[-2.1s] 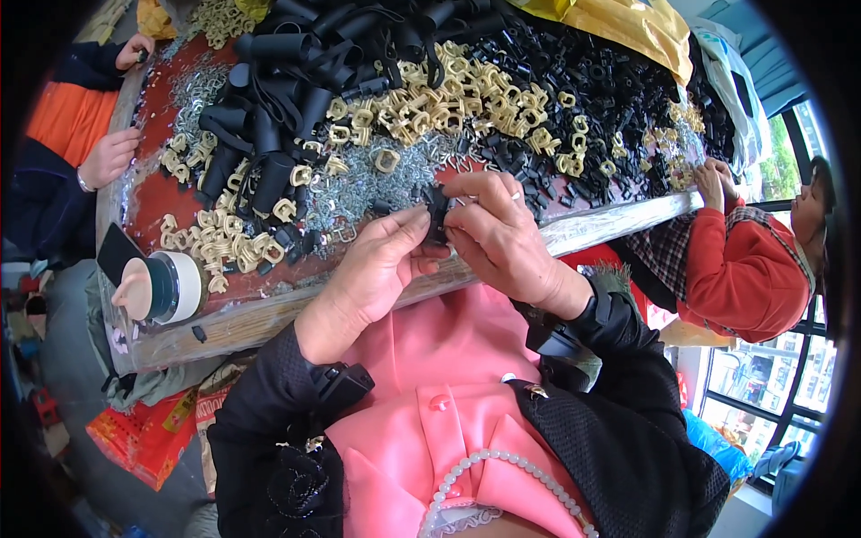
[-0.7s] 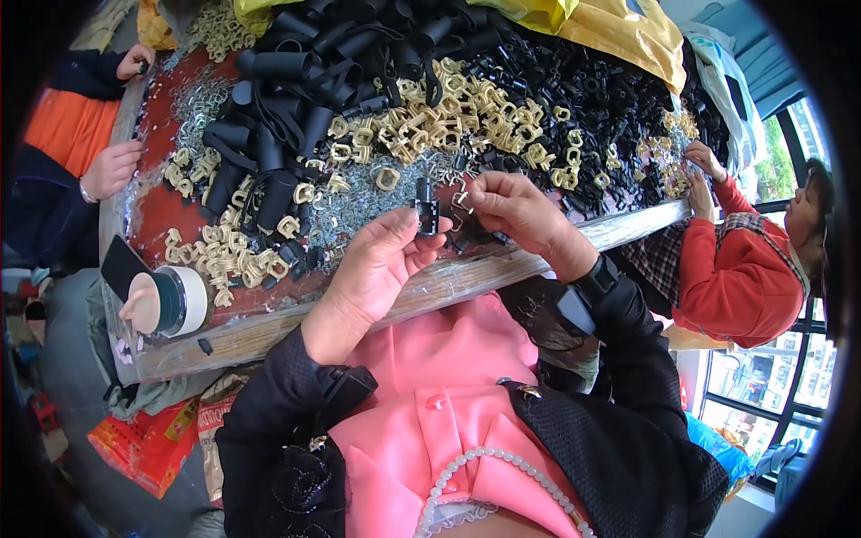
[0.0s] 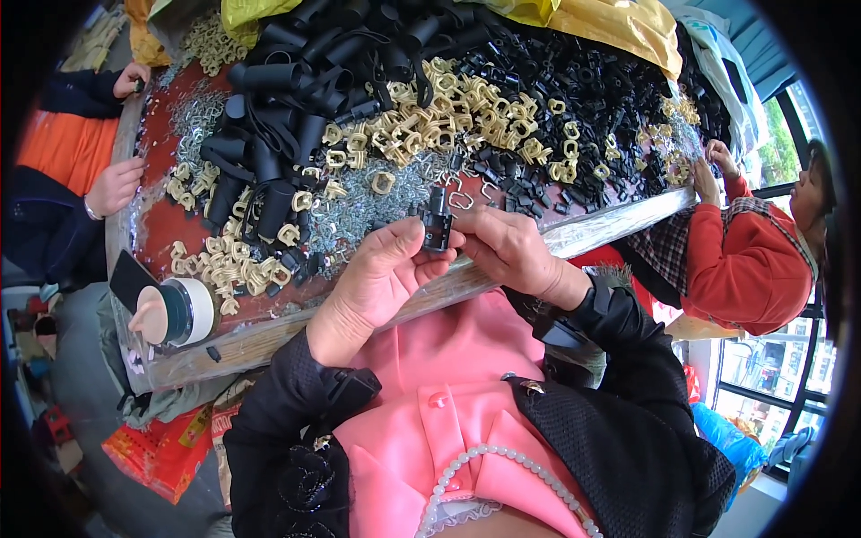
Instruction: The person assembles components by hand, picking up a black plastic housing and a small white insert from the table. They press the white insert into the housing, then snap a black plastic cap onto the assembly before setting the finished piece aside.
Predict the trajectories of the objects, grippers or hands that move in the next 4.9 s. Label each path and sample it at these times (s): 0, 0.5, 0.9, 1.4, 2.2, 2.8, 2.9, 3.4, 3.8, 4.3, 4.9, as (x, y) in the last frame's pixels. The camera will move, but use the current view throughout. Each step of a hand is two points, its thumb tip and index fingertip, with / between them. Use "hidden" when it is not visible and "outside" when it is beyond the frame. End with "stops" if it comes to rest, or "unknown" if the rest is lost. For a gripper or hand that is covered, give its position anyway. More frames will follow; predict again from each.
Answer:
black plastic housing: (437, 222) (438, 226) (441, 227) (443, 231) (362, 184) (334, 191) (333, 191) (367, 194) (382, 196) (392, 205) (412, 271)
cream plastic insert: hidden hidden hidden hidden hidden hidden hidden (396, 201) (409, 203) (419, 199) (431, 256)
left hand: (412, 225)/(440, 222) (420, 233)/(434, 226) (425, 239)/(437, 234) (430, 246)/(442, 237) (352, 193)/(359, 188) (326, 201)/(331, 198) (328, 202)/(334, 197) (353, 205)/(372, 196) (365, 208)/(383, 199) (374, 217)/(393, 209) (402, 245)/(414, 259)
right hand: (462, 232)/(463, 229) (466, 225)/(463, 237) (460, 249)/(459, 242) (468, 263)/(461, 250) (393, 181)/(383, 162) (369, 186)/(363, 174) (371, 188)/(366, 175) (403, 218)/(399, 192) (414, 222)/(411, 186) (432, 214)/(423, 176) (462, 258)/(424, 227)

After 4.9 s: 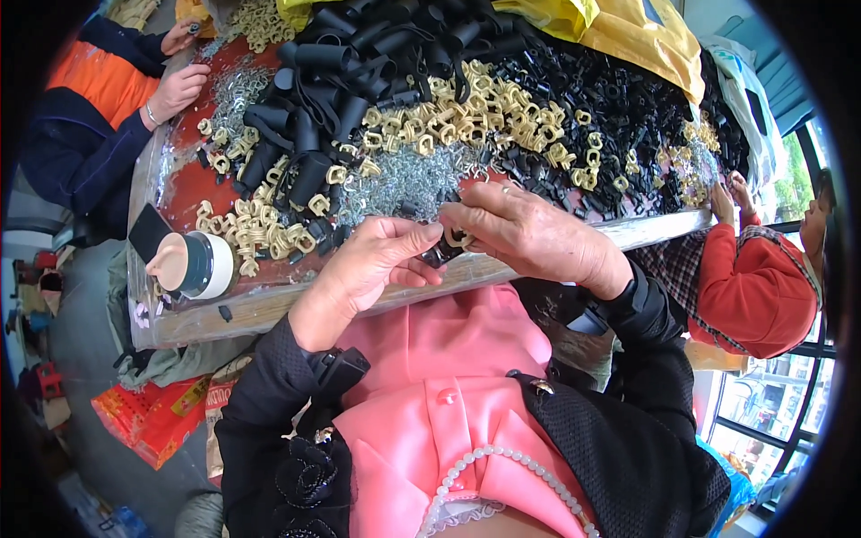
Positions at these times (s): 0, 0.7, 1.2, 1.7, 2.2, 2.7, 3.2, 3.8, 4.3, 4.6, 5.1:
black plastic housing: (436, 252) (447, 286) (434, 229) (425, 221) (423, 210) (449, 214) (437, 196) (400, 196) (394, 172) (404, 206) hidden
cream plastic insert: (456, 238) (461, 282) (429, 242) (423, 233) (422, 223) (445, 208) (430, 207) (396, 210) (379, 181) (399, 208) hidden
black plastic tube with strap: hidden hidden hidden hidden hidden hidden hidden (438, 62) (447, 144) (439, 203) (457, 240)
left hand: (429, 225)/(438, 242) (445, 257)/(452, 276) (424, 241)/(432, 238) (417, 230)/(423, 225) (415, 221)/(421, 216) (436, 215)/(445, 209) (425, 204)/(437, 206) (387, 203)/(396, 198) (373, 177)/(383, 162) (405, 209)/(411, 187) (435, 241)/(438, 226)
right hand: (485, 244)/(453, 209) (478, 290)/(447, 261) (476, 220)/(467, 198) (473, 212)/(477, 203) (462, 217)/(459, 207) (457, 220)/(457, 197) (464, 156)/(456, 136) (440, 68)/(436, 47) (465, 115)/(456, 117) (449, 175)/(443, 181) (467, 203)/(449, 212)

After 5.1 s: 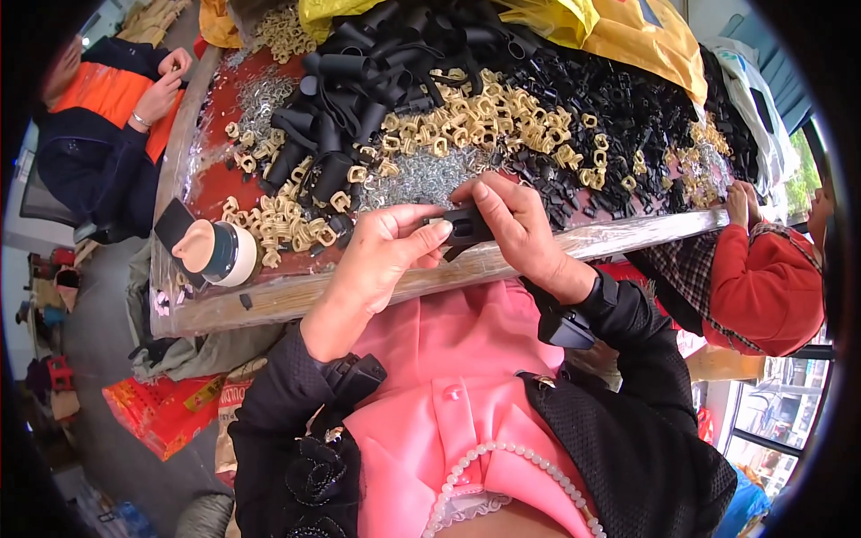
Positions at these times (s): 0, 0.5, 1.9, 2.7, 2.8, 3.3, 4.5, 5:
left hand: (446, 225)/(450, 215) (442, 224)/(443, 203) (453, 223)/(450, 205) (543, 201)/(545, 195) (528, 190)/(529, 183) (451, 177)/(455, 170) (444, 213)/(441, 201) (456, 207)/(449, 197)
right hand: (476, 189)/(459, 200) (487, 274)/(431, 201) (479, 201)/(447, 206) (661, 377)/(669, 363) (665, 339)/(671, 328) (595, 114)/(597, 100) (474, 183)/(475, 182) (469, 186)/(471, 181)

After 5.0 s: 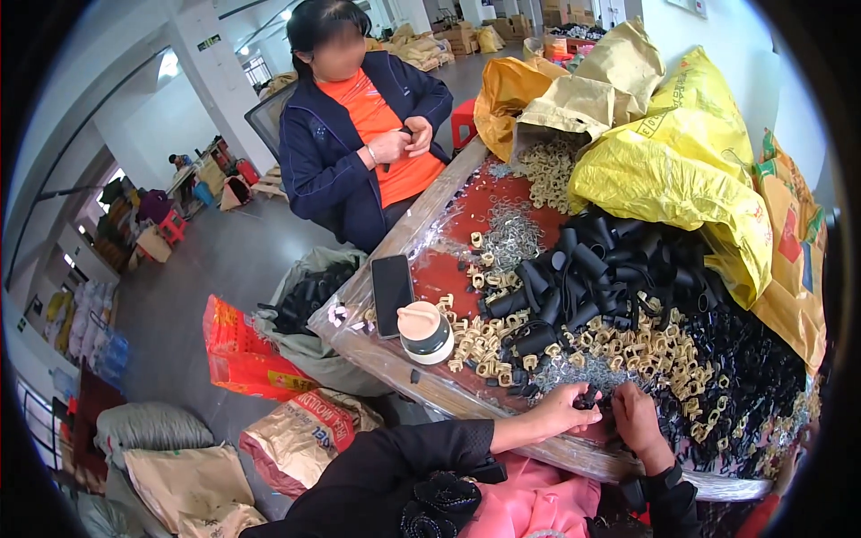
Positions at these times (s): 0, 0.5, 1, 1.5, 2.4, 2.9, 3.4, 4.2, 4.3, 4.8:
black plastic housing: (587, 398) (593, 396) (591, 389) (590, 391) (601, 395) (608, 416) (608, 423) (615, 407) stops
left hand: (600, 412)/(599, 401) (607, 404)/(604, 398) (608, 396)/(604, 395) (611, 400)/(606, 406) (597, 394)/(609, 392) (601, 410)/(611, 414) (601, 427)/(611, 428) (603, 406)/(609, 411) stops
right hand: (616, 399)/(620, 396) (613, 394)/(614, 391) (612, 400)/(610, 401) (616, 408)/(615, 416) (624, 409)/(619, 420) (607, 433)/(610, 429) (604, 441)/(608, 438) (637, 409)/(641, 399) (637, 408)/(640, 399) (642, 408)/(638, 413)

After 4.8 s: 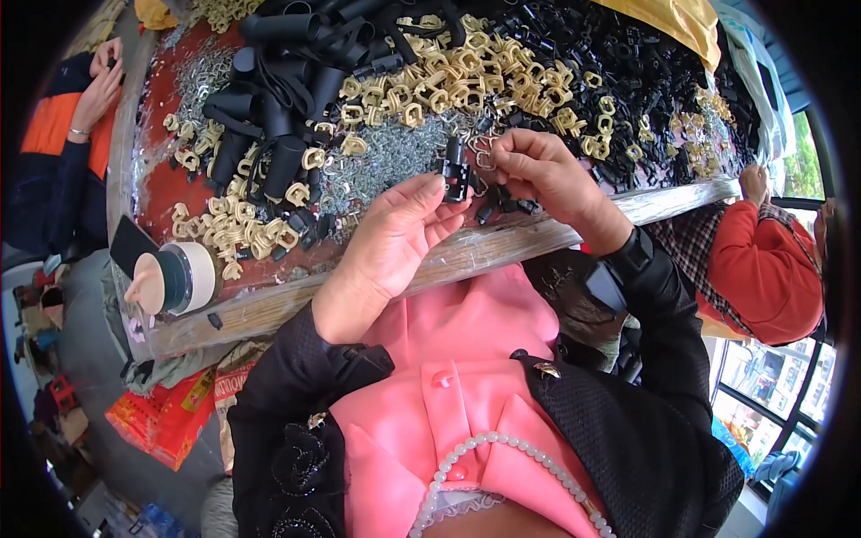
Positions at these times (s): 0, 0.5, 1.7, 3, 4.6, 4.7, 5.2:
black plastic housing: (455, 171) (448, 169) (467, 172) (466, 183) (474, 205) (459, 190) (458, 178)
small metal wire clip: (484, 156) (476, 190) hidden hidden hidden hidden hidden
left hand: (431, 185)/(445, 183) (423, 185)/(442, 179) (448, 176)/(466, 176) (446, 191)/(454, 185) (460, 210)/(472, 210) (443, 196)/(456, 198) (446, 185)/(457, 186)
right hand: (497, 156)/(496, 164) (486, 178)/(483, 183) (499, 182)/(506, 187) (489, 214)/(509, 210) (495, 217)/(490, 194) (511, 158)/(507, 136) (524, 117)/(522, 117)

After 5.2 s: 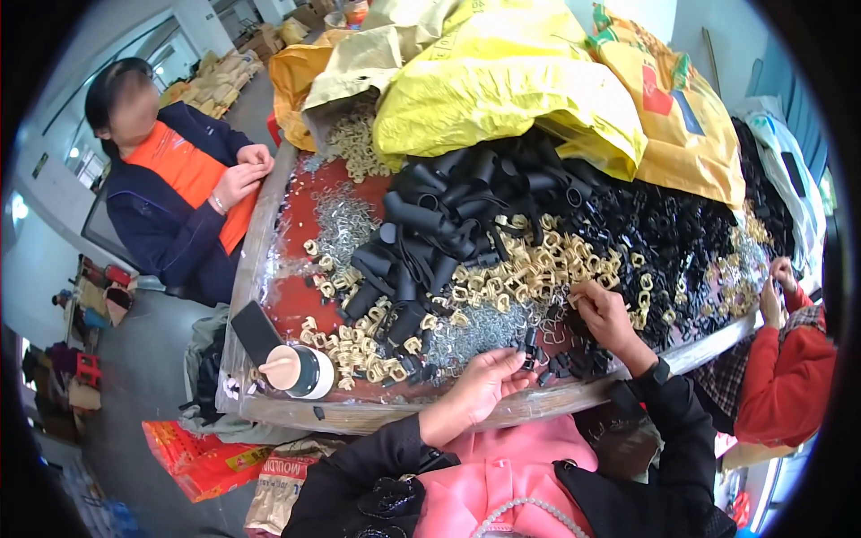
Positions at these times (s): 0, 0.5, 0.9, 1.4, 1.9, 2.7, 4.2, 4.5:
black plastic housing: (529, 350) (538, 352) (542, 356) (540, 362) (538, 363) (543, 368) (549, 374) (539, 367)
cream plastic insert: (574, 299) (565, 327) (554, 355) (544, 364) (535, 372) (543, 376) (548, 381) (538, 370)
left hand: (520, 355)/(528, 355) (529, 356)/(537, 356) (532, 360)/(539, 358) (532, 370)/(540, 366) (523, 367)/(529, 367) (528, 366)/(537, 366) (542, 374)/(549, 378) (531, 365)/(542, 372)
right hand: (582, 301)/(581, 301) (574, 323)/(573, 324) (559, 357)/(555, 365) (545, 369)/(547, 372) (547, 364)/(546, 368) (552, 366)/(554, 371) (558, 368)/(561, 374) (598, 344)/(605, 338)

